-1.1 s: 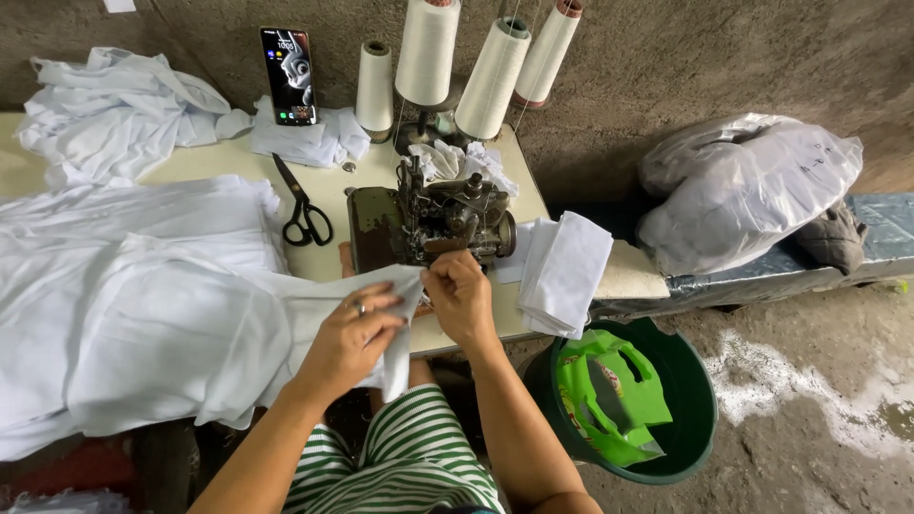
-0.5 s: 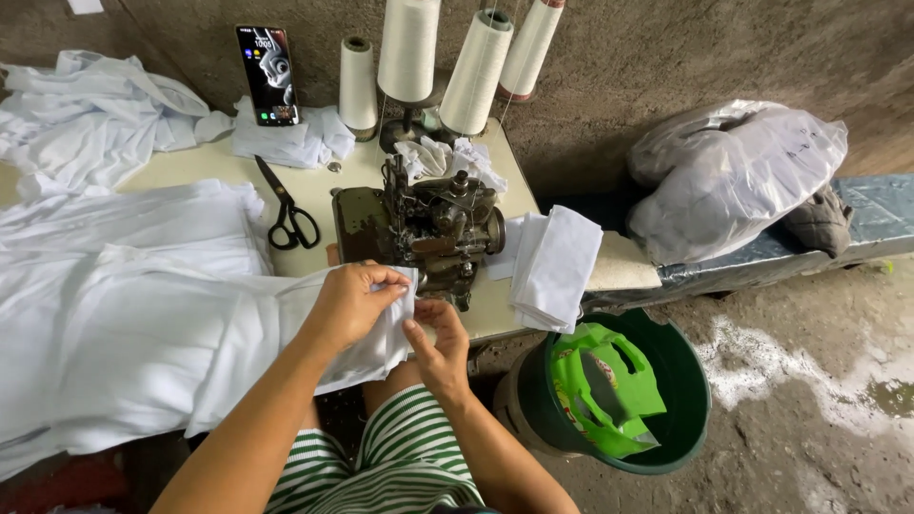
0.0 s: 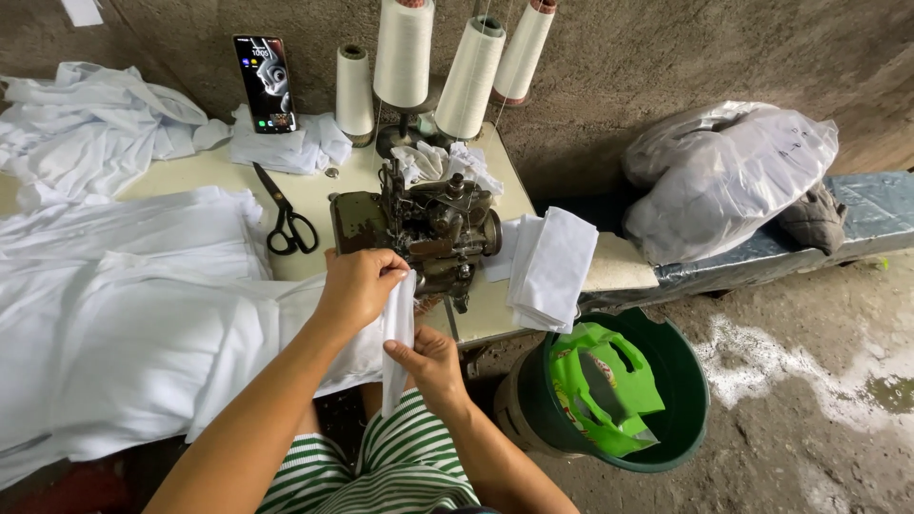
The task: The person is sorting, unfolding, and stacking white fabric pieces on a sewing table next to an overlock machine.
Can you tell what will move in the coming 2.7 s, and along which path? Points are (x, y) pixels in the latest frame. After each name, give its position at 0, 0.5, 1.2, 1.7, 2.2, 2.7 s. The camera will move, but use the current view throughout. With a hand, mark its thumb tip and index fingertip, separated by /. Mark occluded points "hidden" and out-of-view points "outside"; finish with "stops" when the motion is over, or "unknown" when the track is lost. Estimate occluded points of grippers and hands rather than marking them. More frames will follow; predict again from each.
white fabric piece with folded cuff: (303, 317) (305, 315) (305, 327) (316, 324) (321, 324) (300, 320)
left hand: (403, 276)/(406, 277) (407, 276)/(399, 271) (433, 312)/(403, 263) (384, 344)/(377, 328) (389, 352)/(381, 379) (363, 346)/(385, 299)
right hand: (381, 338)/(393, 346) (383, 356)/(395, 363) (403, 362)/(402, 360) (398, 382)/(395, 376) (404, 377)/(411, 373) (399, 362)/(395, 357)

